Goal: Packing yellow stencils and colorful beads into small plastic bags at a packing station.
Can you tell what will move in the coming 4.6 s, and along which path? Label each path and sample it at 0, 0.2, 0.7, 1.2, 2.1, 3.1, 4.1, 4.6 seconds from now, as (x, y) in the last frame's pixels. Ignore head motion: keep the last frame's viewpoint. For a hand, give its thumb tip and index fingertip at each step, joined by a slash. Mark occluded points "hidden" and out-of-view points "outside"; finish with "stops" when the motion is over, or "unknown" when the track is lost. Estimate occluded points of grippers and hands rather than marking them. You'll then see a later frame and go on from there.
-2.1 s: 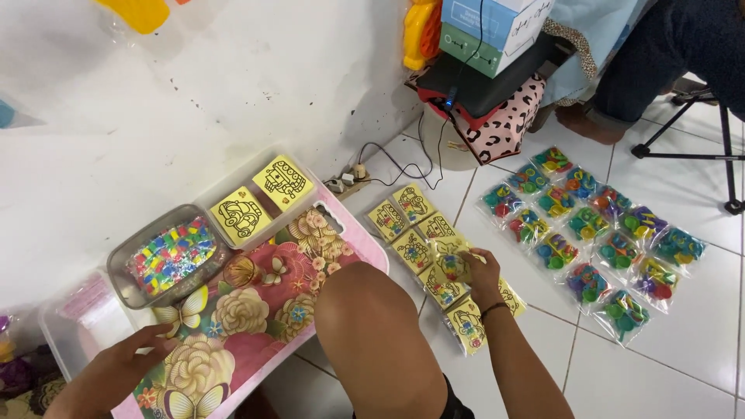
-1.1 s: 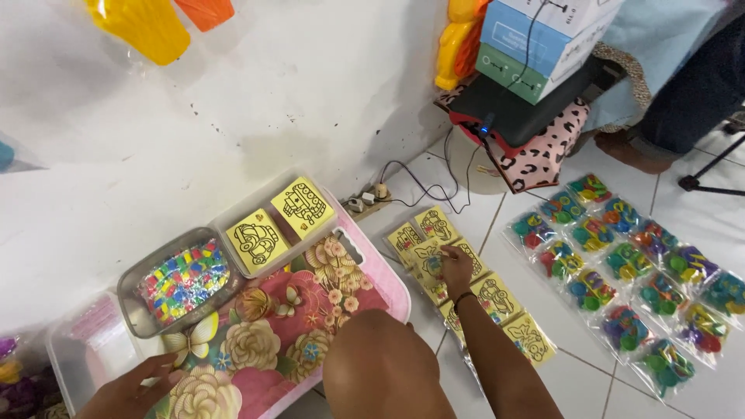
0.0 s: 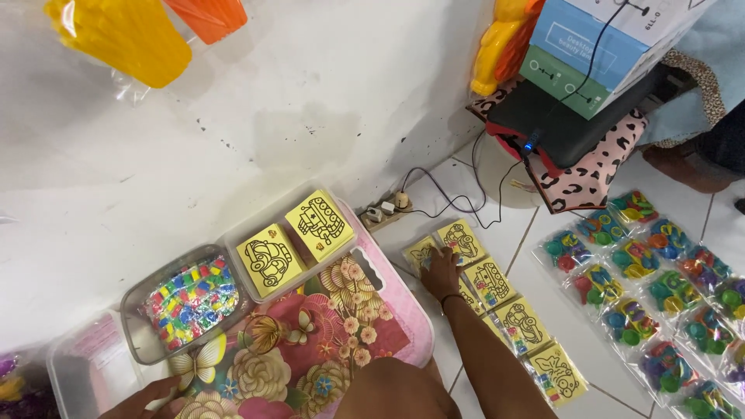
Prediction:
bagged yellow stencil with beads: (421, 256) (423, 255) (419, 278) (419, 278) hidden hidden hidden hidden
small clear plastic bag: hidden hidden hidden hidden hidden hidden (46, 398) (27, 403)
left hand: (170, 412)/(180, 380) (167, 416)/(178, 384) (178, 389)/(185, 370) (166, 373)/(178, 358) (164, 335)/(167, 341) (88, 385)/(94, 418) (67, 385)/(80, 398) (30, 393)/outside
right hand: (423, 269)/(433, 249) (428, 268)/(432, 249) (433, 251)/(426, 236) (386, 209)/(371, 204) outside outside outside outside

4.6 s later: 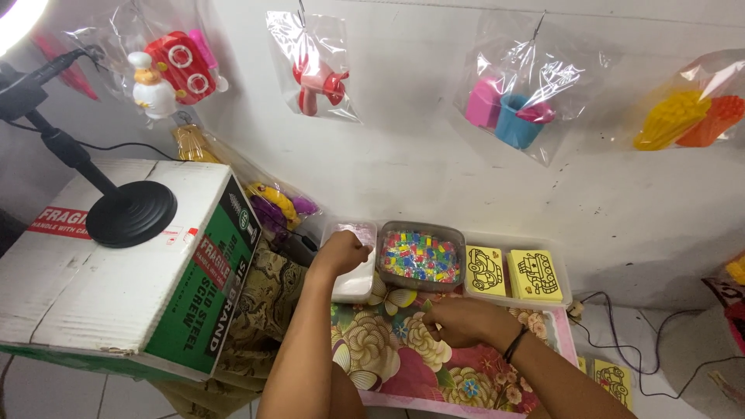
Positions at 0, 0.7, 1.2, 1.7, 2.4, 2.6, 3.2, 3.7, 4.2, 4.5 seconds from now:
small clear plastic bag: (359, 254) (399, 259) (435, 282) (443, 282) (457, 295) (460, 299) stops
left hand: (366, 250)/(348, 260) (396, 244)/(391, 258) (437, 256)/(432, 268) (420, 254)/(420, 253) (452, 281)/(454, 255) (452, 289)/(458, 280) (444, 285)/(446, 284) (441, 297)/(445, 284) (437, 287)/(438, 287) (439, 286)/(436, 283)
right hand: (446, 337)/(445, 339) (446, 303)/(434, 280) (450, 303)/(448, 291) (477, 278)/(472, 274) (467, 280)/(466, 278) (467, 283)/(465, 278) (491, 280)/(482, 284) (492, 275)/(482, 277) (512, 252)/(502, 244) (501, 271)/(487, 272)

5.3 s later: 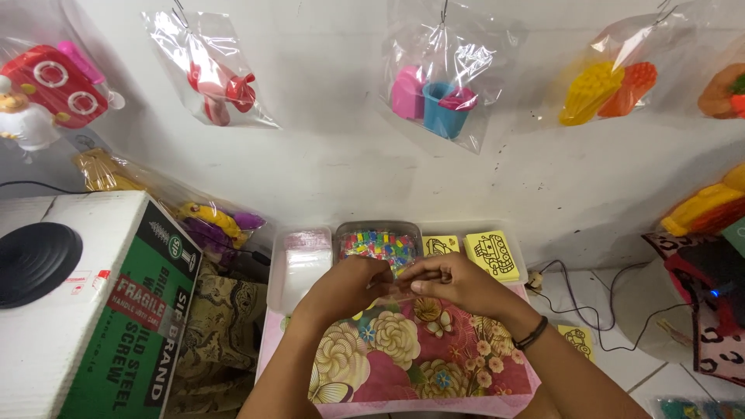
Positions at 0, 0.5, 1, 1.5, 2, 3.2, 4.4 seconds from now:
small clear plastic bag: (400, 298) (396, 297) (408, 304) (415, 305) (408, 301) (371, 278) (368, 281)
left hand: (386, 287)/(387, 285) (392, 296)/(389, 285) (406, 306)/(407, 294) (411, 308)/(412, 297) (394, 308)/(403, 281) (370, 292)/(378, 276) (370, 289)/(380, 275)
right hand: (417, 286)/(403, 279) (404, 304)/(390, 287) (410, 329)/(404, 312) (401, 330)/(400, 319) (413, 325)/(404, 299) (479, 265)/(481, 245) (489, 260)/(484, 250)

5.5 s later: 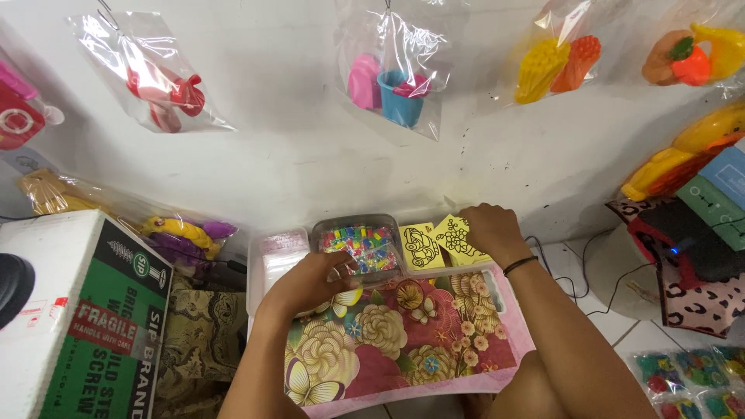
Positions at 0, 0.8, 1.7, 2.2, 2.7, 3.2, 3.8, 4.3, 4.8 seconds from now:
yellow tank stencil card: (456, 237) (411, 247) (393, 234) (396, 256) (400, 225) (406, 222) (406, 228) (418, 221) (404, 214)
left hand: (349, 285)/(355, 270) (348, 284)/(354, 270) (350, 281)/(352, 271) (341, 277)/(350, 269) (341, 275)/(350, 269) (341, 276)/(350, 269) (344, 276)/(349, 269) (344, 276)/(349, 267) (337, 272)/(348, 266)
right hand: (474, 232)/(465, 219) (435, 242)/(425, 243) (452, 246)/(418, 223) (441, 242)/(427, 241) (440, 228)/(434, 216) (437, 218)/(432, 196) (440, 207)/(433, 200) (430, 216)/(435, 207) (438, 219)/(457, 184)

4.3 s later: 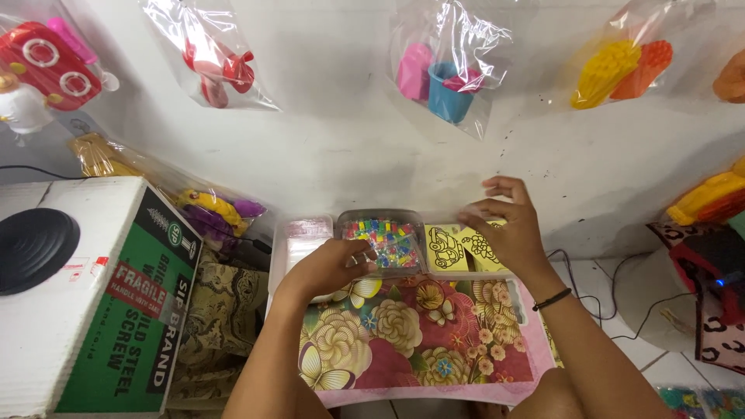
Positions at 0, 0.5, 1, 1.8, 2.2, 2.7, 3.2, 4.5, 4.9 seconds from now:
small clear plastic bag: (362, 260) (362, 259) (367, 260) (371, 259) (380, 266) (385, 276) stops
yellow tank stencil card: (475, 215) (465, 206) (455, 218) (446, 225) (437, 232) (430, 259) (430, 255) (418, 262) (417, 256)
left hand: (367, 267)/(372, 259) (360, 262)/(371, 257) (367, 247)/(370, 265) (374, 252)/(372, 279) (372, 257)/(377, 275) (369, 272)/(380, 275) (385, 281)/(383, 275) (367, 267)/(373, 269) (370, 256)/(377, 256)
right hand: (460, 216)/(466, 208) (469, 219)/(492, 186) (462, 230)/(475, 222) (454, 237)/(464, 232) (451, 244)/(451, 230) (447, 258)/(447, 252) (442, 252)/(447, 247) (461, 239)/(442, 201) (451, 245)/(434, 214)

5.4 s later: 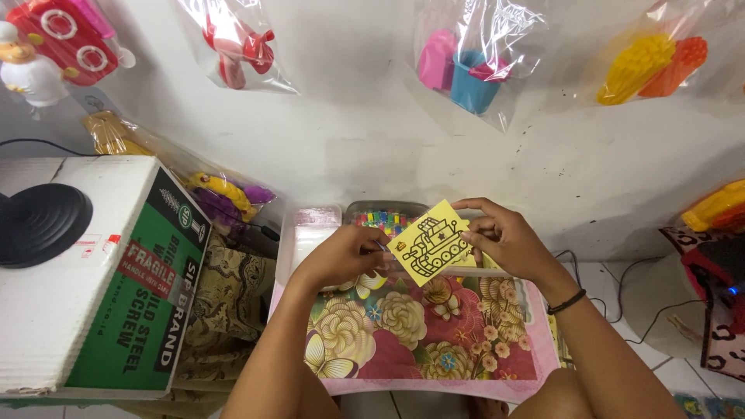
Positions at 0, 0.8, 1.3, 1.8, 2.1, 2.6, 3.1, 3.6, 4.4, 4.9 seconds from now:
yellow tank stencil card: (431, 242) (425, 246) (420, 251) (418, 254) (416, 255) (414, 257) (412, 258) (408, 261) (404, 268) (399, 273)
right hand: (468, 234)/(454, 206) (466, 235)/(453, 215) (464, 240)/(448, 220) (460, 240)/(444, 219) (458, 244)/(443, 223) (458, 241)/(440, 224) (455, 235)/(439, 228) (453, 237)/(437, 231) (448, 242)/(433, 237) (440, 247)/(427, 238)

